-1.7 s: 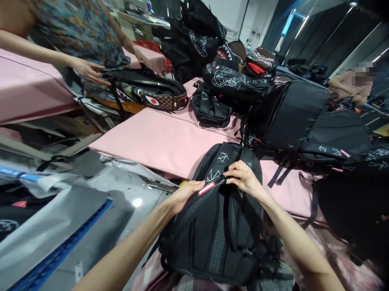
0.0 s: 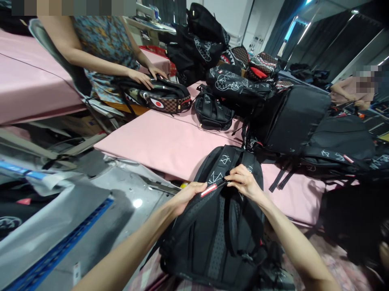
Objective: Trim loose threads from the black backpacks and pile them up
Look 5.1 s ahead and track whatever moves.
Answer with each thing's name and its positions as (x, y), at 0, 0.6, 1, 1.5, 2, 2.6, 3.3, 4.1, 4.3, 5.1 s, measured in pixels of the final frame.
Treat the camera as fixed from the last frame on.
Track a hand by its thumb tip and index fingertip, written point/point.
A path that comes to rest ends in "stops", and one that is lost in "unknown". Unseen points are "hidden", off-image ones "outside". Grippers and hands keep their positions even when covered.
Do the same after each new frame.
black backpack with white scribble print: (219, 220) (217, 219) (217, 219) (217, 219) (217, 220) (219, 224) (218, 229) stops
small thread snips: (225, 183) (224, 183) (223, 183) (225, 183) (222, 187) (223, 194) (224, 196) (231, 207) (240, 200) (241, 200)
left hand: (212, 184)/(211, 193) (210, 184)/(210, 192) (211, 184)/(213, 192) (211, 184)/(213, 191) (212, 184)/(215, 192) (218, 185)/(212, 197) (220, 186)/(214, 198) (221, 190)/(217, 199) (223, 190)/(218, 200) (223, 191)/(222, 200)
right hand: (227, 185)/(224, 179) (228, 184)/(224, 178) (226, 186)/(222, 180) (228, 185)/(224, 179) (225, 189)/(222, 183) (224, 196)/(220, 190) (225, 199)/(221, 192) (238, 214)/(234, 205) (244, 208)/(244, 198) (244, 203)/(241, 200)

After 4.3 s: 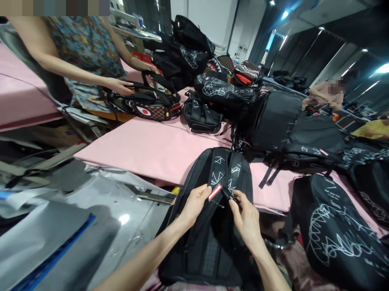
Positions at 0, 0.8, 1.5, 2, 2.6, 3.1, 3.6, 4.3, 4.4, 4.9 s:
black backpack with white scribble print: (211, 221) (211, 221) (208, 215) (206, 214) (206, 215) (207, 216) (206, 219) (206, 222) (204, 224) (204, 230)
small thread snips: (229, 195) (230, 195) (219, 183) (214, 182) (213, 183) (213, 184) (208, 190) (208, 190) (226, 185) (204, 211)
left hand: (212, 186)/(208, 197) (212, 187)/(212, 197) (202, 200)/(203, 195) (199, 200)/(200, 191) (198, 201)/(201, 193) (200, 201)/(203, 194) (203, 203)/(204, 196) (204, 204)/(208, 193) (203, 209)/(211, 192) (204, 214)/(208, 203)
right hand: (233, 201)/(232, 193) (232, 197)/(231, 195) (224, 182)/(222, 179) (217, 181)/(215, 179) (215, 182)/(213, 180) (215, 184)/(213, 182) (210, 190)/(206, 187) (214, 186)/(210, 185) (221, 181)/(219, 176) (214, 204)/(206, 209)

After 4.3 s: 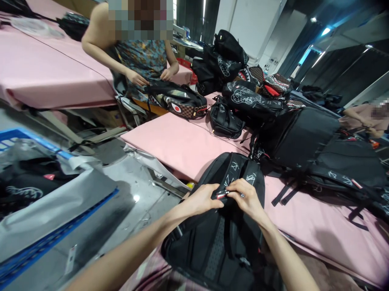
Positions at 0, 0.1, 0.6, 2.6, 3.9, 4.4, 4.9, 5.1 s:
black backpack with white scribble print: (220, 225) (220, 226) (218, 232) (220, 177) (221, 188) (212, 190) (204, 195) (205, 197)
small thread snips: (226, 194) (245, 194) (220, 213) (256, 162) (265, 177) (265, 183) (249, 187) (230, 169)
left hand: (221, 207)/(224, 197) (221, 211)/(229, 196) (221, 217)/(225, 207) (248, 144)/(241, 147) (191, 163)/(193, 149) (189, 140)/(188, 142) (187, 139)/(189, 140) (203, 149)/(209, 148)
right hand: (233, 191)/(229, 189) (240, 188)/(238, 183) (230, 209)/(222, 212) (250, 157)/(247, 161) (260, 176)/(251, 178) (258, 181)/(252, 183) (240, 184)/(237, 183) (228, 164)/(223, 165)

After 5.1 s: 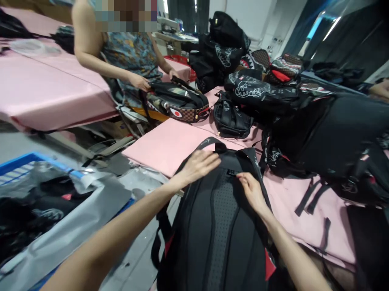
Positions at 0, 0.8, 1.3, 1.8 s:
black backpack with white scribble print: (220, 222) (235, 226) (231, 232) (231, 228)
small thread snips: (247, 183) (269, 240) (260, 229) (266, 206)
left hand: (212, 161)/(218, 158) (251, 178)/(250, 178) (245, 201)/(250, 199) (245, 191)/(245, 195)
right hand: (243, 178)/(237, 177) (263, 223)/(270, 229) (259, 221)/(261, 225) (261, 207)/(259, 197)

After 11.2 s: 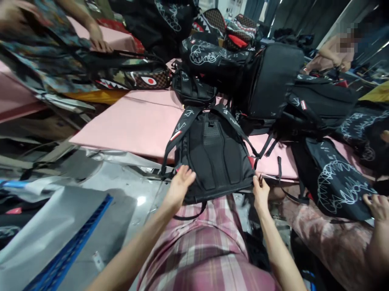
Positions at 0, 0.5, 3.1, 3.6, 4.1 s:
black backpack with white scribble print: (215, 155) (212, 165) hidden hidden hidden
small thread snips: (260, 179) (261, 191) (244, 102) (248, 170) (243, 196)
black backpack with white scribble print: (274, 82) (274, 82) (233, 85) (187, 173) (199, 179)
left hand: (190, 174)/(189, 167) (198, 180)/(197, 181) unknown
right hand: (255, 177)/(254, 172) (255, 185)/(253, 178) (247, 102)/(245, 100) (236, 174)/(232, 169) (239, 191)/(236, 186)

